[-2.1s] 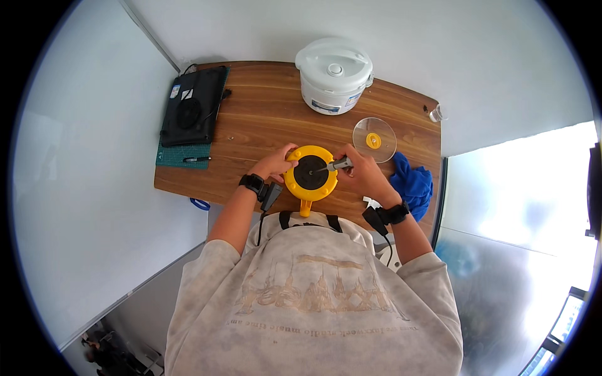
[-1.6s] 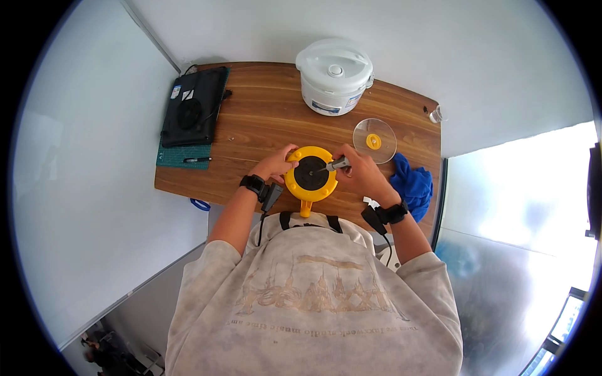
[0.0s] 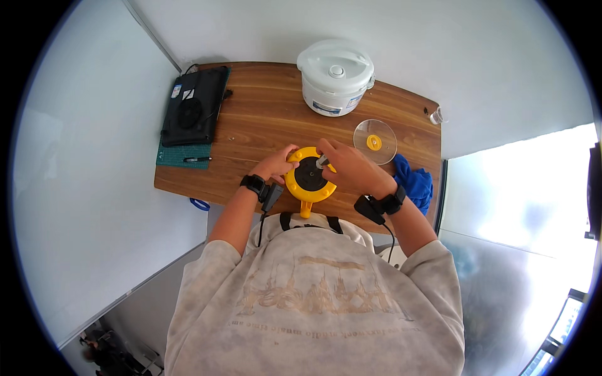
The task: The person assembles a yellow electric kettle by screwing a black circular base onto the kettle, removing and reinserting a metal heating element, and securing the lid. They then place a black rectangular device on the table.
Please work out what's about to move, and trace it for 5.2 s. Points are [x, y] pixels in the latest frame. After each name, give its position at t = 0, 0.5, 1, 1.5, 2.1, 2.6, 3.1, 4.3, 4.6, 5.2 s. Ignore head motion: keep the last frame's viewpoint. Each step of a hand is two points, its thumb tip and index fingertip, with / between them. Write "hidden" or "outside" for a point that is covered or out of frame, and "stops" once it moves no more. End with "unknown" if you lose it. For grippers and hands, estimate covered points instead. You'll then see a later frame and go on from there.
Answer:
gray screwdriver: [321, 164] [311, 169] [312, 167] [314, 164] [310, 166] [307, 167] [319, 160] [319, 170] [322, 167] [379, 167]
left hand: [299, 165]/[297, 151] [299, 165]/[296, 151] [299, 164]/[296, 150] [299, 164]/[297, 151] [299, 165]/[297, 150] [301, 164]/[299, 152] [302, 165]/[299, 153] [302, 164]/[297, 155] [302, 164]/[296, 155] [290, 153]/[287, 161]
right hand: [327, 167]/[322, 153] [311, 178]/[309, 162] [310, 166]/[313, 150] [314, 169]/[312, 156] [302, 167]/[301, 151] [307, 176]/[305, 160] [311, 161]/[315, 152] [304, 170]/[311, 166] [306, 166]/[313, 163] [368, 146]/[365, 148]

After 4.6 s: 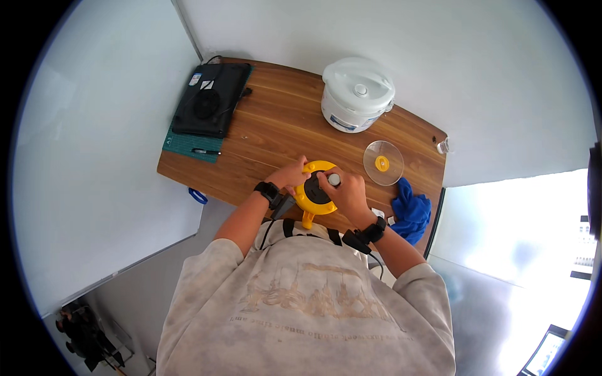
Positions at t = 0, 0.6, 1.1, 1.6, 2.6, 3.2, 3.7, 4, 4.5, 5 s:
yellow electric pot: [319, 188] [320, 187] [318, 189] [315, 176] stops
gray screwdriver: [333, 180] [385, 188] [353, 203] [367, 199] [352, 205] [384, 198] [383, 197] [391, 201] [387, 185] [375, 174]
glass lid with yellow knob: [383, 163] [383, 163] [383, 163] [383, 163] [383, 163] [383, 164] [384, 162] [378, 160] [337, 181] [323, 181]
left hand: [311, 174]/[306, 164] [300, 161]/[295, 168] [296, 169]/[300, 188] [281, 145]/[290, 153] [281, 174]/[281, 167] [274, 167]/[278, 166] [272, 164]/[274, 164] [262, 155]/[266, 154] [326, 169]/[336, 160] [312, 181]/[321, 167]
right hand: [319, 177]/[325, 175] [377, 167]/[374, 168] [346, 177]/[337, 193] [354, 169]/[342, 187] [339, 183]/[335, 186] [387, 177]/[383, 186] [385, 177]/[381, 181] [389, 177]/[392, 178] [368, 173]/[371, 171] [358, 170]/[355, 155]

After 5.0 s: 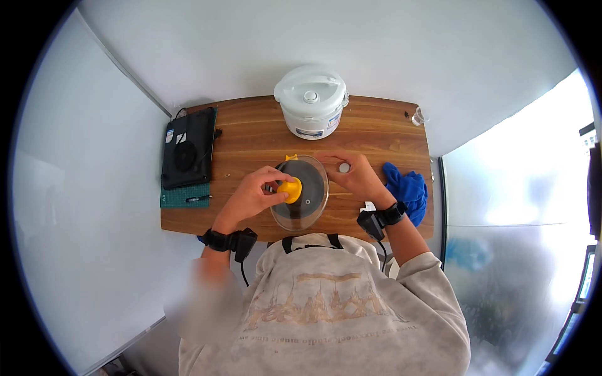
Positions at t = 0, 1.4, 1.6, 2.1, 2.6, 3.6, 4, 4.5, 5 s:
yellow electric pot: [295, 190] [295, 190] [295, 190] [299, 191] [298, 192] [276, 167] [277, 147] [286, 144] [297, 143]
gray screwdriver: [344, 169] [349, 193] [339, 194] hidden hidden [315, 189] [293, 163] [291, 163] [256, 182]
glass lid with yellow knob: [298, 192] [296, 189] [295, 189] [297, 189] [297, 190] [272, 163] [270, 141] [278, 136] [287, 134]
left hand: [288, 196]/[293, 180] [295, 192]/[299, 182] [293, 195]/[295, 180] [274, 200]/[266, 189] [272, 199]/[276, 196] [240, 165]/[241, 159] [235, 141]/[237, 132] [233, 133]/[236, 126] [173, 156]/[173, 154]
right hand: [327, 171]/[319, 159] [338, 196]/[337, 191] [328, 196]/[330, 185] [323, 197]/[328, 184] [323, 195]/[326, 185] [288, 166]/[292, 158] [277, 143]/[284, 134] [277, 143]/[285, 135] [238, 168]/[241, 172]

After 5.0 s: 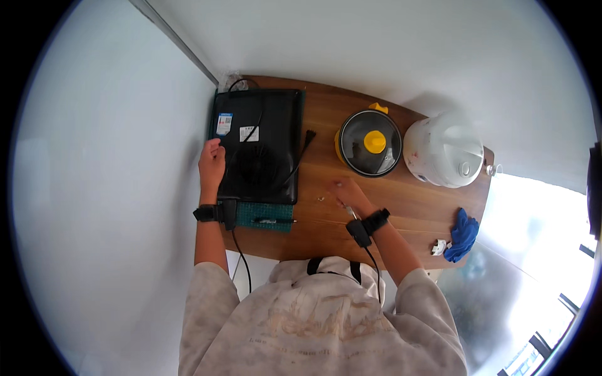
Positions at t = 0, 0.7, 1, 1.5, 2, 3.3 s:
black induction cooktop: [258, 146] [259, 145] [259, 146] [258, 152] [263, 146] [288, 177]
left hand: [222, 146]/[219, 140] [221, 140]/[212, 146] [229, 141]/[214, 148] [224, 145]/[216, 154] [230, 158]/[227, 162] [268, 164]/[273, 173]
right hand: [328, 186]/[326, 186] [281, 167]/[301, 162] [286, 170]/[301, 161] [292, 174]/[307, 157] [302, 177]/[318, 160] [325, 217]/[350, 213]

